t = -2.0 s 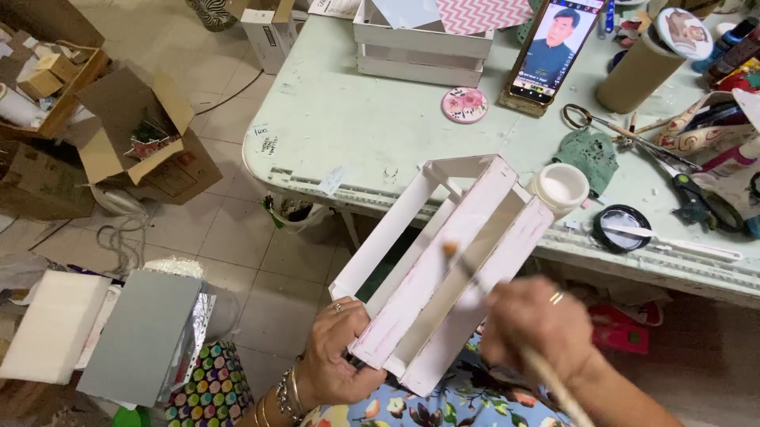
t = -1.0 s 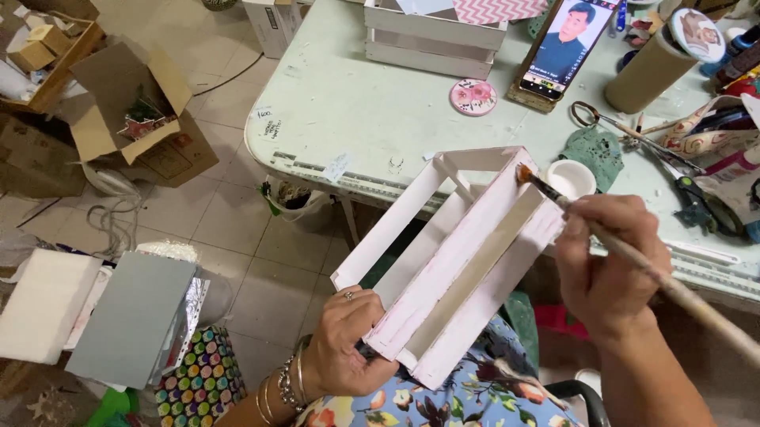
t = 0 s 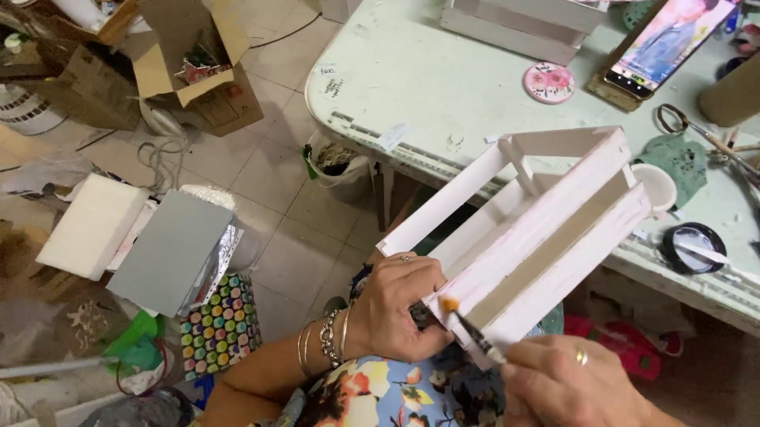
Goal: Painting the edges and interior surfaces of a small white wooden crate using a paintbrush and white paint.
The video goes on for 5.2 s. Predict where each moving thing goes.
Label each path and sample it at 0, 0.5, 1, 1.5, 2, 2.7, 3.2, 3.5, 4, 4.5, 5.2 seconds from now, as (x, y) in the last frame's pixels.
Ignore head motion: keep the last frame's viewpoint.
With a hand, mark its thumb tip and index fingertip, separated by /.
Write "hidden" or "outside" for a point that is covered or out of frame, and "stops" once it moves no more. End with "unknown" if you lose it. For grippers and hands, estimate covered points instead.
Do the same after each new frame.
small white wooden crate with pink streaks: (519, 237) (516, 239) (522, 240) (524, 242) (505, 246) (453, 248) (450, 242) (483, 242) (476, 218) (480, 214) (484, 206)
long wooden paintbrush: (552, 401) (566, 415) (586, 397) (654, 346) outside outside outside outside outside outside (580, 389)
left hand: (457, 320)/(426, 308) (453, 311)/(433, 297) (458, 307)/(433, 309) (439, 309)/(421, 309) (440, 317)/(407, 299) (357, 284)/(357, 288) (364, 280)/(360, 280) (398, 275)/(387, 290) (436, 302)/(433, 301) (460, 298)/(441, 306) (469, 324)/(452, 271)
right hand: (503, 391)/(504, 370) (532, 406)/(527, 384) (543, 368)/(531, 361) (627, 328)/(610, 323) (694, 203)/(705, 199) (742, 153)/(736, 149) (678, 220)/(665, 221) (724, 195)/(725, 191) outside (663, 206)/(662, 201) (529, 391)/(530, 400)

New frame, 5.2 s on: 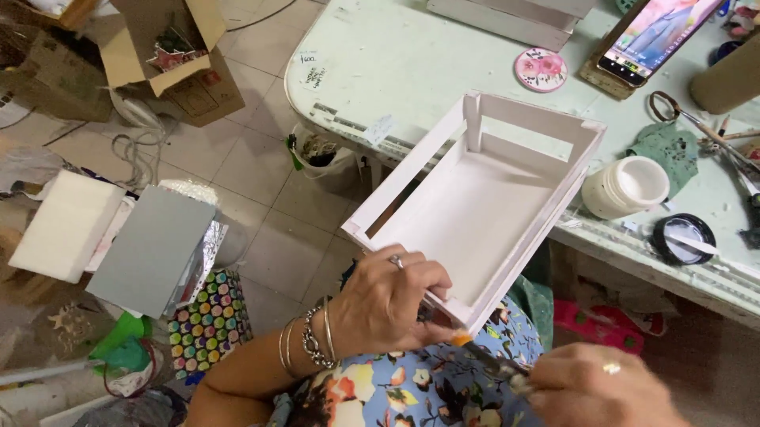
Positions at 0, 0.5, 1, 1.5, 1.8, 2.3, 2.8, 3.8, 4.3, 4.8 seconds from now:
small white wooden crate with pink streaks: (475, 211) (476, 203) (478, 198) (458, 219) (454, 214) (456, 207) (467, 218) (498, 202) (498, 193) (499, 190)
long wooden paintbrush: (576, 403) (598, 381) (622, 388) outside outside outside (687, 274) (625, 307) (537, 357) (562, 365)
left hand: (461, 338)/(443, 281) (470, 321)/(427, 289) (471, 318)/(425, 287) (448, 322)/(412, 301) (431, 296)/(403, 302) (422, 279)/(404, 295) (398, 283)/(371, 275) (427, 273)/(398, 253) (425, 273)/(398, 254) (428, 263)/(395, 250)
right hand: (524, 408)/(525, 413) (535, 351)/(525, 348) (558, 357)/(543, 359) (668, 213)/(653, 210) (718, 152)/(712, 156) (740, 148)/(740, 156) (626, 213)/(637, 198) (576, 288)/(578, 269) (500, 346)/(494, 324) (529, 349)/(514, 330)

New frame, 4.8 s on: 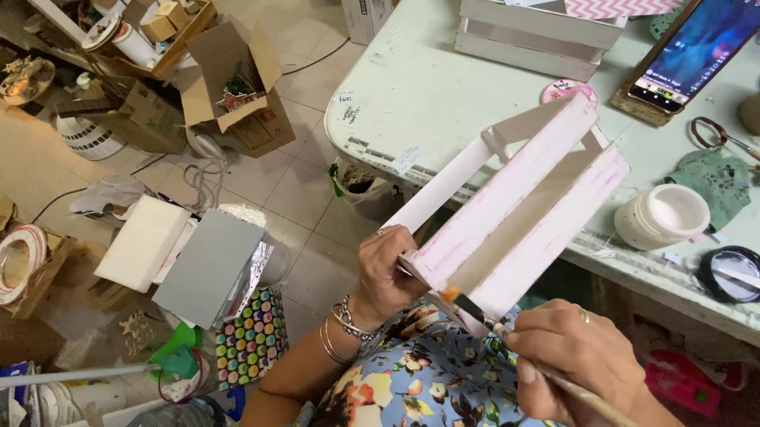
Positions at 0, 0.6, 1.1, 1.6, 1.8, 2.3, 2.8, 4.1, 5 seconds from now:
small white wooden crate with pink streaks: (508, 211) (509, 207) (511, 204) (512, 207) (511, 205) (507, 206) (491, 205) (470, 215) (509, 202)
long wooden paintbrush: (558, 380) (607, 374) (643, 315) (644, 329) (634, 349) (613, 367) outside outside (660, 349)
left hand: (438, 278)/(411, 266) (439, 278)/(412, 264) (439, 264)/(409, 264) (445, 270)/(415, 265) (446, 267)/(414, 263) (436, 264)/(401, 260) (427, 263)/(402, 250) (379, 245)/(377, 258) (422, 242)/(394, 248)
right hand: (526, 361)/(513, 343) (562, 352)/(547, 352) (556, 305)/(545, 304) (524, 324)/(514, 329) (536, 346)/(525, 340) (569, 307)/(565, 309) (737, 249)/(730, 240) outside (591, 318)/(592, 296)

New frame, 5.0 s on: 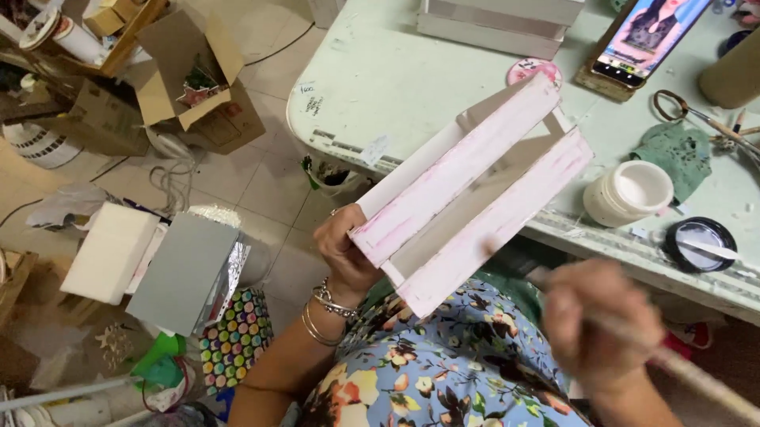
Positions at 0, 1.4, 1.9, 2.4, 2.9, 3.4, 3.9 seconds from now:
small white wooden crate with pink streaks: (473, 192) (473, 193) (474, 205) (458, 205) (434, 209) (417, 211) (404, 217)
long wooden paintbrush: (623, 332) (631, 319) (593, 346) (558, 361) (592, 351) (700, 302) outside
left hand: (385, 240)/(360, 247) (391, 254)/(361, 252) (384, 262)/(361, 254) (378, 235)/(356, 251) (345, 221)/(341, 251) (330, 238)/(328, 264) (320, 265)/(320, 285)
right hand: (557, 306)/(558, 283) (570, 283)/(577, 277) (522, 311)/(511, 293) (540, 340)/(547, 334) (568, 321)/(561, 317) (594, 240)/(593, 235) (683, 170)/(679, 160)

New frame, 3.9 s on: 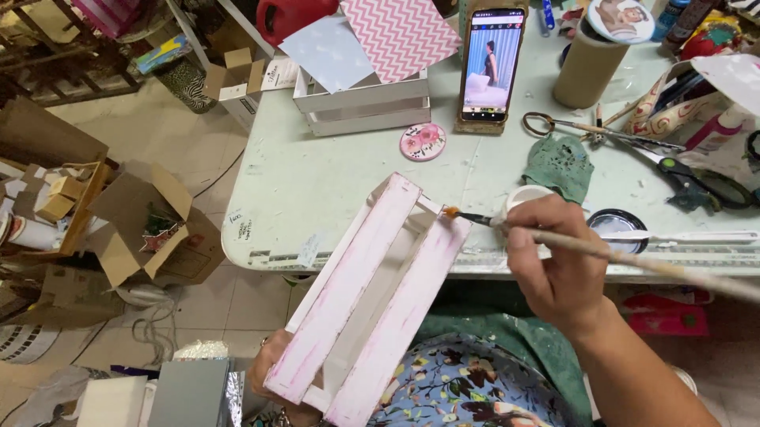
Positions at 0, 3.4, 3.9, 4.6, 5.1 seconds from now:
small white wooden crate with pink streaks: (368, 297) hidden hidden (380, 299) (393, 299)
long wooden paintbrush: (600, 253) (557, 135) (594, 179) (604, 269) (500, 356)
right hand: (518, 224)/(514, 214) (472, 187)/(474, 182) (490, 192)/(477, 189) (506, 221)/(500, 216) (451, 323)/(452, 303)

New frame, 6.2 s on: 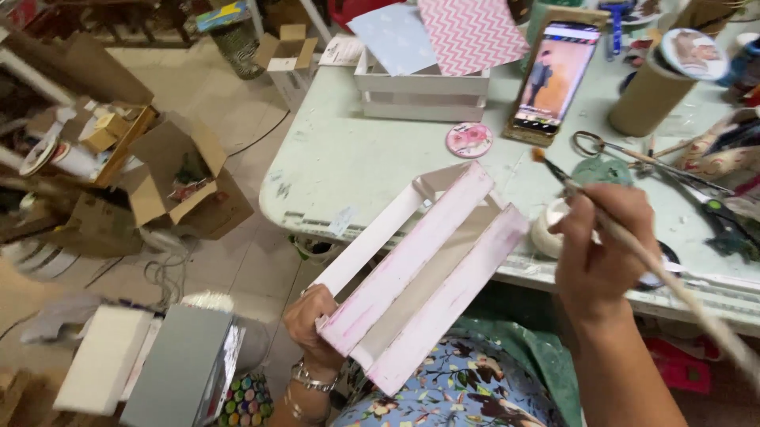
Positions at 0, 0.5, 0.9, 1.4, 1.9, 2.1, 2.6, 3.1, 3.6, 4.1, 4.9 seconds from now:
small white wooden crate with pink streaks: (419, 275) (423, 266) (422, 264) (425, 265) (416, 269) (420, 270) (421, 270) (383, 211) (420, 214) (419, 212) (435, 236)
long wooden paintbrush: (635, 247) (459, 337) (528, 321) (513, 356) (552, 241) (609, 186) (654, 209) (716, 235) (637, 243) (679, 234) (726, 272)
left hand: (345, 334)/(329, 327) (352, 326)/(335, 324) (352, 321)/(333, 324) (356, 342)/(337, 323) (353, 325)/(337, 323) (348, 330)/(335, 325) (350, 322)/(330, 324) (408, 309)/(373, 275) (437, 290)/(446, 286) (371, 308)/(365, 257) (432, 327)/(375, 254)
right hand: (582, 201)/(581, 197) (435, 319)/(432, 320) (485, 304)/(489, 309) (422, 367)/(413, 362) (495, 242)/(493, 235) (555, 175)/(557, 174) (595, 195)/(599, 191) (619, 213)/(625, 219) (591, 215)/(597, 220) (675, 226)/(674, 226) (690, 256)/(686, 249)

